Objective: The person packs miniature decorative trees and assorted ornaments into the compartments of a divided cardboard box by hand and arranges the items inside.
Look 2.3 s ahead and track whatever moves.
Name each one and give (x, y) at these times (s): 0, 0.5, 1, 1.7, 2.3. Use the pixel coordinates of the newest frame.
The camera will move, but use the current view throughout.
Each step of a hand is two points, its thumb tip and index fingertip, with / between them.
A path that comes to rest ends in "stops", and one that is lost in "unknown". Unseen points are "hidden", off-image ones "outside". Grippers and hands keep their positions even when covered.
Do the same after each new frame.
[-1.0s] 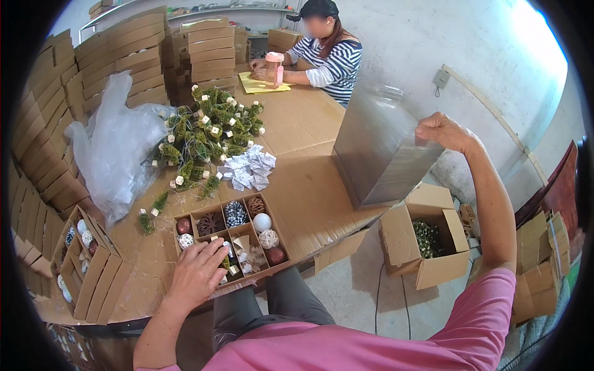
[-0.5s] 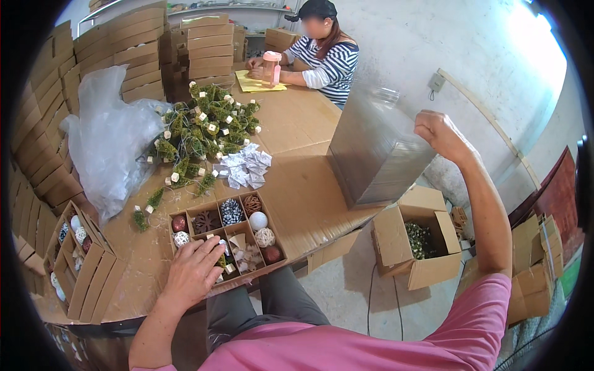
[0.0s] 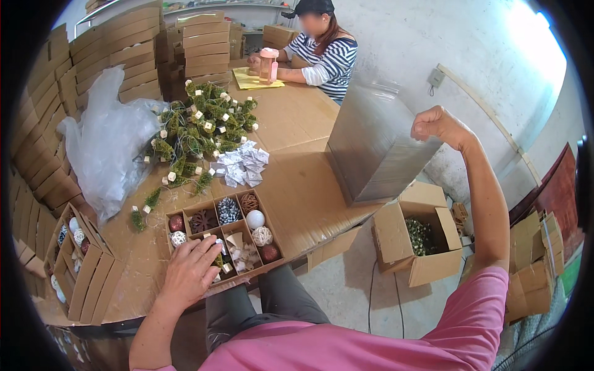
clear plastic box lid: (392, 108) (391, 108) (393, 106) (422, 47) (213, 249)
left hand: (216, 273)/(218, 247) (216, 273)/(218, 248) (217, 273)/(218, 247) (230, 269)/(229, 240) (151, 276)/(167, 241)
right hand: (412, 129)/(418, 137) (409, 124)/(416, 133) (420, 123)/(423, 125) (485, 41)/(473, 48) (263, 180)/(275, 183)

